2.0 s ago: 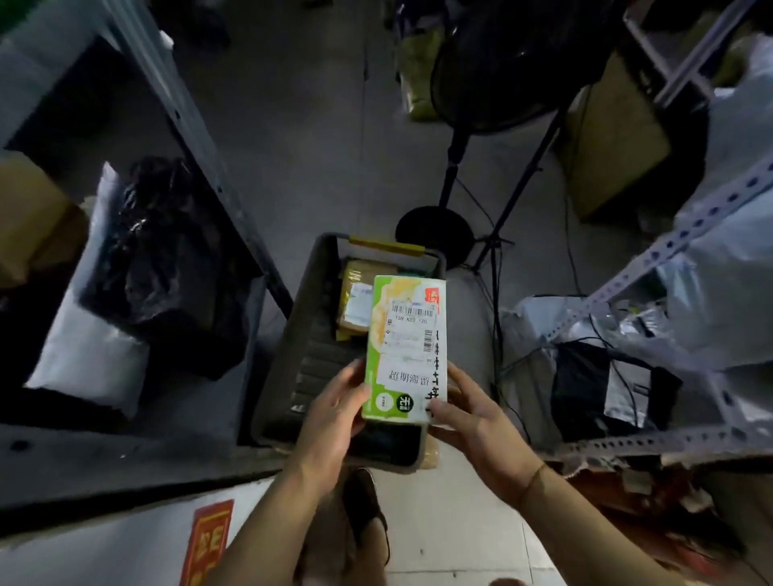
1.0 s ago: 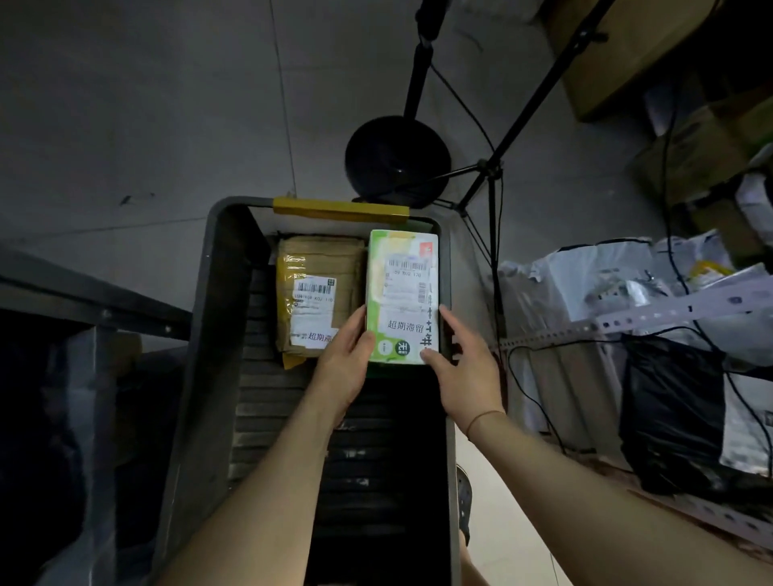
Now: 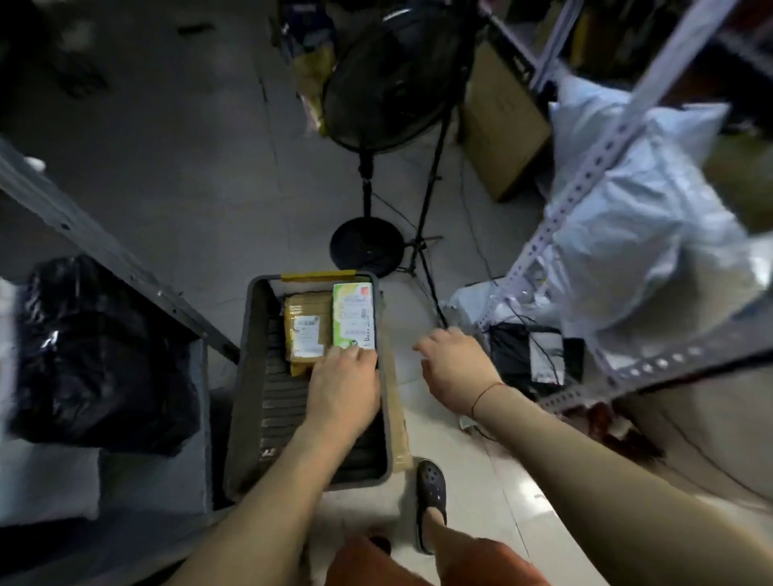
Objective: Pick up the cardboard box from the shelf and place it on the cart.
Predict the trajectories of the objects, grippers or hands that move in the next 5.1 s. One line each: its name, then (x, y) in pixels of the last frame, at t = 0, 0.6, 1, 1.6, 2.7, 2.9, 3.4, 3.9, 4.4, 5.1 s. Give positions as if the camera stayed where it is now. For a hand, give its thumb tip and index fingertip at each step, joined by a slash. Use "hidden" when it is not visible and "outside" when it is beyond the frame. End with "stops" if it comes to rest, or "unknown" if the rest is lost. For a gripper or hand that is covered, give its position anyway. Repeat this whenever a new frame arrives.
left hand: (377, 367)/(371, 361) outside unknown
right hand: (427, 358)/(419, 349) outside unknown

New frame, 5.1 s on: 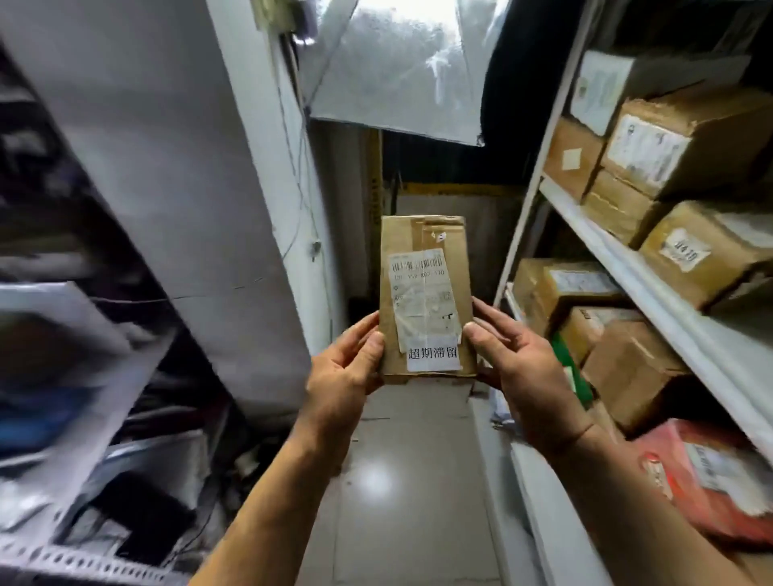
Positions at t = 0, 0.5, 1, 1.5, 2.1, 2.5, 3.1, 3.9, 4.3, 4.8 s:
long narrow cardboard box: (425, 297) outside outside outside outside outside outside outside hidden hidden
left hand: (380, 339)/(386, 316) outside outside outside outside outside outside outside (408, 487)/(408, 446) outside
right hand: (471, 329)/(468, 298) (157, 577)/(146, 540) outside outside outside outside outside outside (466, 490)/(464, 452) outside

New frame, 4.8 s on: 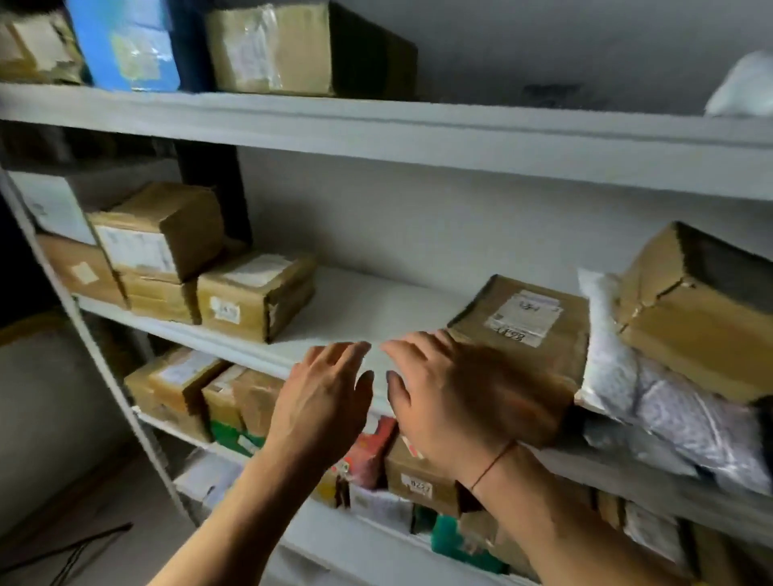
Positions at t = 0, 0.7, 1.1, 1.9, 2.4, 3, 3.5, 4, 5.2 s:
wide cardboard box with handwritten label: (522, 344) (497, 328) (421, 323) (334, 285) (336, 298) (333, 306) (254, 332) outside hidden
left hand: (371, 373)/(367, 342) (466, 389)/(462, 336) (383, 396)/(376, 347) (321, 332)/(314, 327) (282, 253)/(303, 258) (280, 330)/(279, 291) (203, 414)/(185, 370) outside unknown
right hand: (392, 370)/(386, 346) (497, 387)/(537, 357) (466, 336)/(465, 336) (353, 303)/(364, 314) (423, 320)/(415, 324) (391, 356)/(382, 352) (335, 382)/(327, 346) outside unknown

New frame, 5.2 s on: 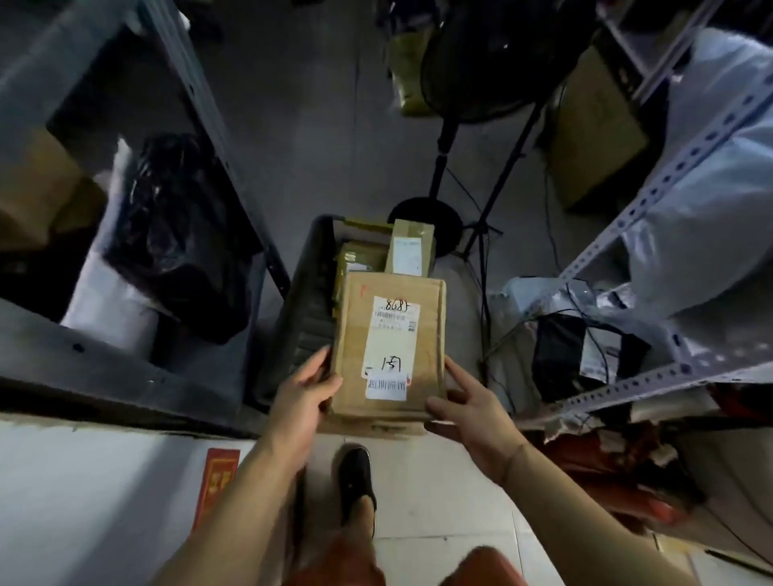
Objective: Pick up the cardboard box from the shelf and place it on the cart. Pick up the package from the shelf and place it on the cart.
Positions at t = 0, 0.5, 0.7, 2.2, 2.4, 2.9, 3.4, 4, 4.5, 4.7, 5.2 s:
wide cardboard box with handwritten label: (388, 347) (369, 349) (377, 349) (373, 356) stops
left hand: (339, 387)/(337, 352) (333, 370)/(338, 350) (343, 372)/(346, 354) (513, 419)/(512, 407) outside/(732, 579) unknown
right hand: (433, 409)/(438, 358) (387, 383)/(395, 356) (394, 383)/(397, 352) (547, 463)/(543, 439) outside unknown

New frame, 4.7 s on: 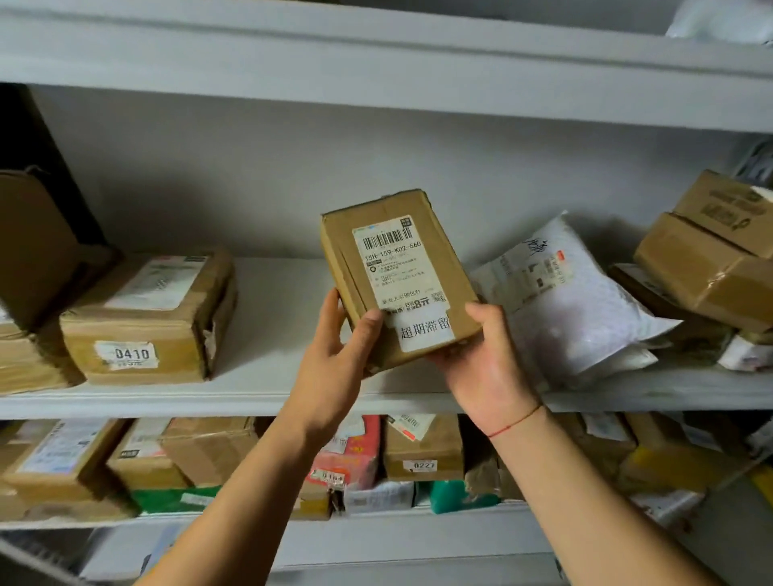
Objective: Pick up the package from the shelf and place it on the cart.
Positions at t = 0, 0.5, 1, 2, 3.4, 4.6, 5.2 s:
small cardboard box with printed label: (400, 278) (369, 279) (308, 319) hidden hidden hidden hidden
left hand: (378, 312)/(367, 285) (322, 312)/(316, 274) (287, 386)/(242, 337) unknown
right hand: (457, 309)/(433, 295) (418, 336)/(414, 287) (382, 364)/(364, 311) unknown

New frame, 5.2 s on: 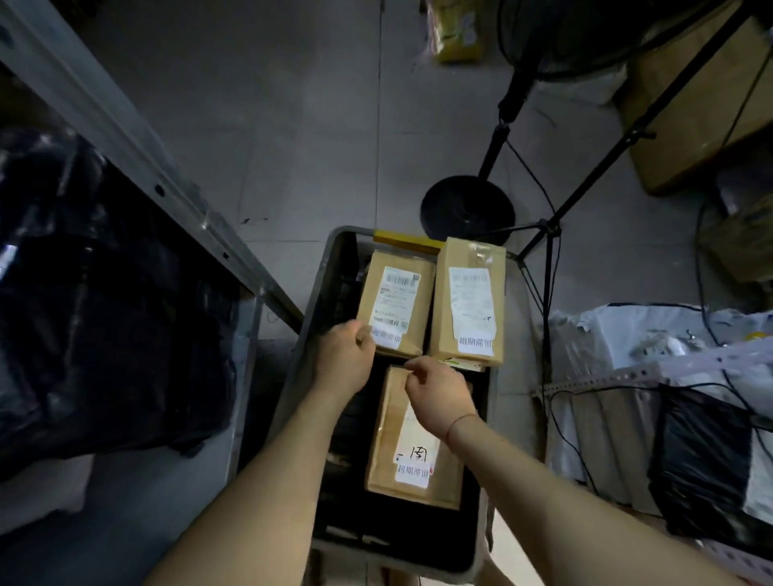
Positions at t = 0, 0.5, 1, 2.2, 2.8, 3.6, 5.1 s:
left hand: (371, 331)/(370, 323) (606, 486)/(590, 455) unknown
right hand: (412, 378)/(403, 368) (691, 540)/(660, 491) unknown

